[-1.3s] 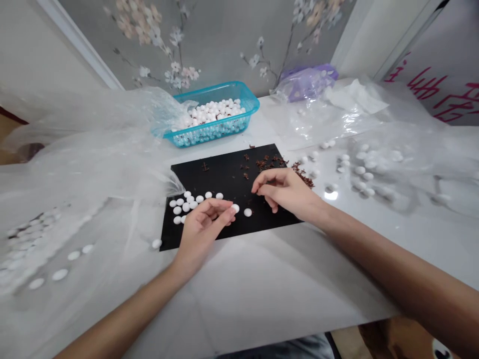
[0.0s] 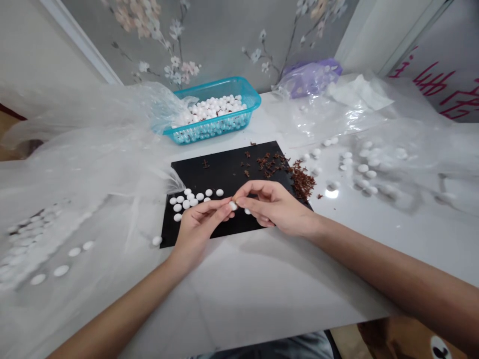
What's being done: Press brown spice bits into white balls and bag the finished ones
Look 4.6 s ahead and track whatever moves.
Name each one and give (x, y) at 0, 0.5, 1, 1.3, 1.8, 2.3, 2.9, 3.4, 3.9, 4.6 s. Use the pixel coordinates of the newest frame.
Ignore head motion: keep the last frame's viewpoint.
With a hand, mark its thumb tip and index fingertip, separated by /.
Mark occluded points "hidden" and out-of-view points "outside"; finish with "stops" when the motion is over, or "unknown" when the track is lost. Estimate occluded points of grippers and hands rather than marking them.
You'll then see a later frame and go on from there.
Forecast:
small white ball: (219, 192) (219, 192) (219, 192) (219, 192) (221, 192) (238, 205) (238, 207) (233, 205) (223, 194) (227, 190)
left hand: (232, 208)/(232, 203) (231, 209)/(231, 203) (232, 208)/(236, 202) (230, 209)/(233, 199) (221, 199)/(224, 191) (239, 210)/(234, 208) (238, 213)/(234, 209) (231, 209)/(230, 204) (225, 199)/(226, 188) (211, 194)/(213, 186)
right hand: (236, 199)/(238, 204) (234, 209)/(240, 202) (257, 190)/(254, 190) (254, 197)/(252, 201) (253, 193)/(250, 197) (252, 197)/(246, 202) (245, 203)/(243, 208) (238, 210)/(236, 207) (269, 190)/(269, 186) (263, 185)/(265, 189)

